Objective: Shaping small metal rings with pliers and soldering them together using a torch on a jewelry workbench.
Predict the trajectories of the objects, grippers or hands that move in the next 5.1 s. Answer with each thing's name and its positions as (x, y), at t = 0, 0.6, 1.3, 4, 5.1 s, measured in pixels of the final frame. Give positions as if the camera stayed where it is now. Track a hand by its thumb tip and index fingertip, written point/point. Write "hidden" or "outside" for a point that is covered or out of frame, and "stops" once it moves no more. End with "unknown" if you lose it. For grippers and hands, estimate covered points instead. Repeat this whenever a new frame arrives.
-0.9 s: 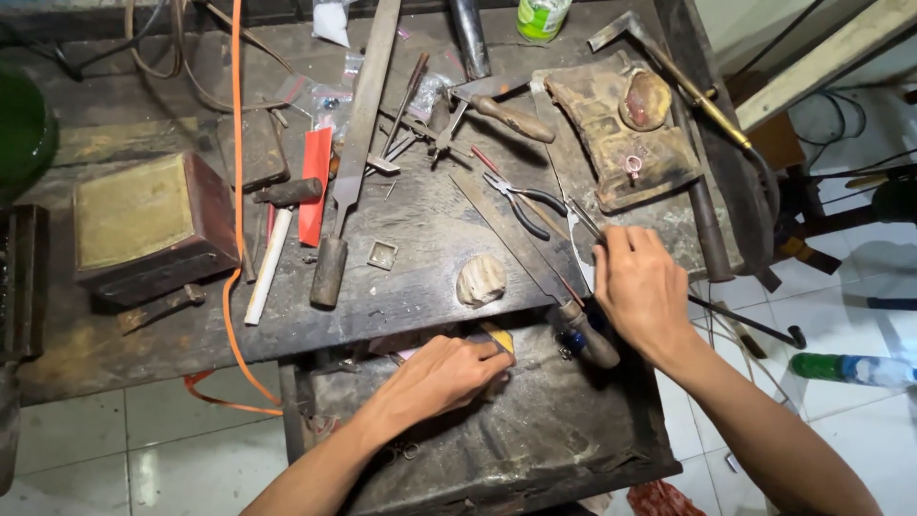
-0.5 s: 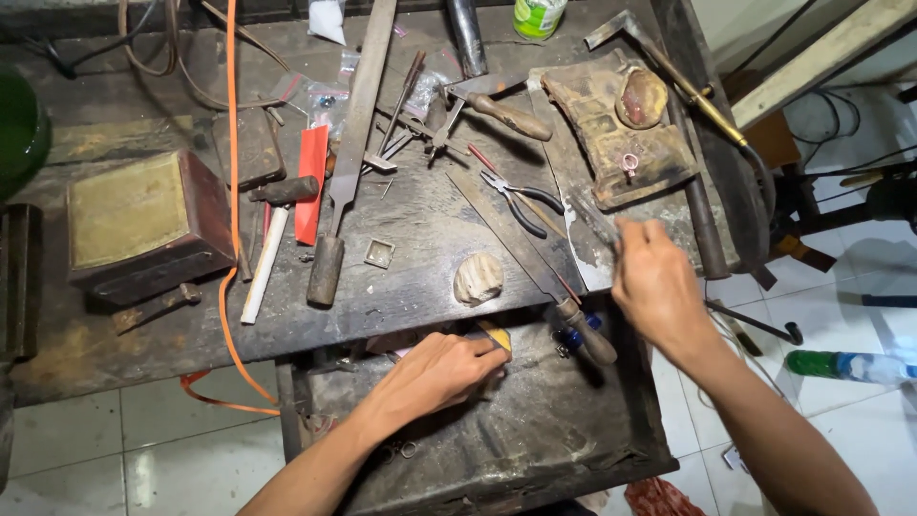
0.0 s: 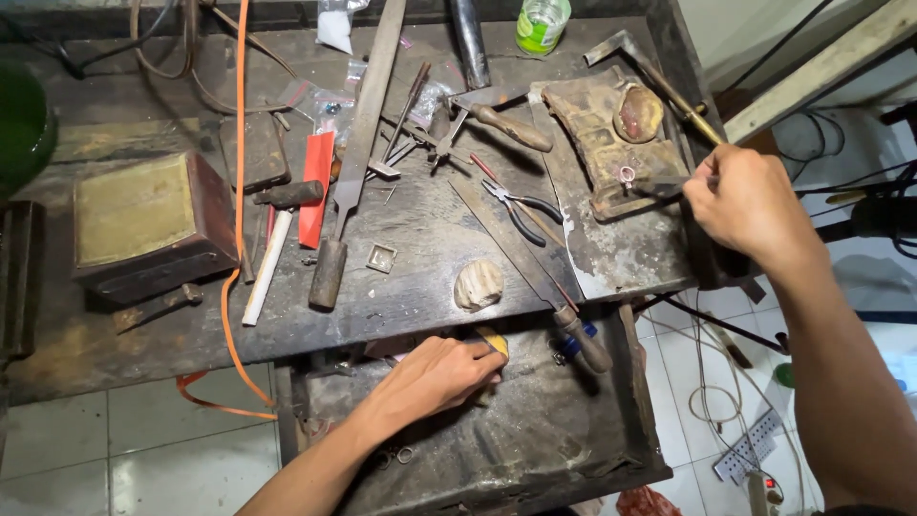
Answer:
metal tweezers: (665, 186) (656, 177) (629, 145) hidden (707, 208)
small metal ring: (626, 176) (626, 175) (599, 124) outside (681, 171)
left hand: (497, 374)/(480, 373) (497, 372)/(481, 370) (476, 370)/(480, 374) unknown
right hand: (697, 179)/(702, 194) (665, 167)/(678, 181) (637, 146)/(642, 162) outside/(38, 85) (708, 200)/(704, 213)

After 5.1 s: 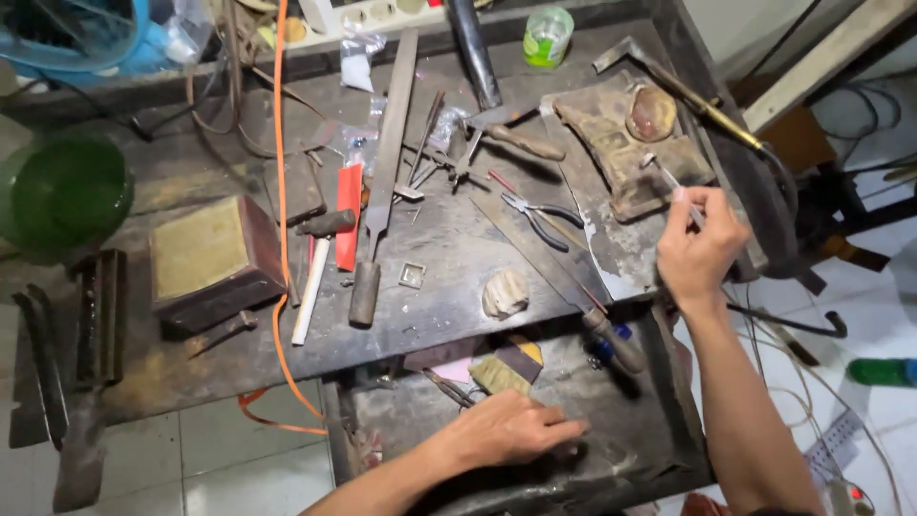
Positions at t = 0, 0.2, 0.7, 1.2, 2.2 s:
metal tweezers: (681, 192) (643, 185) (625, 189) (712, 155) (421, 321)
small metal ring: (648, 159) (618, 165) (602, 159) (708, 116) (393, 323)
left hand: (554, 418)/(578, 418) (553, 413)/(569, 403) (555, 409)/(549, 395) (556, 412)/(549, 400) (535, 407)/(532, 406)
right hand: (680, 184)/(680, 197) (653, 184)/(654, 198) (631, 189)/(632, 201) (696, 164)/(689, 177) (432, 326)/(453, 332)

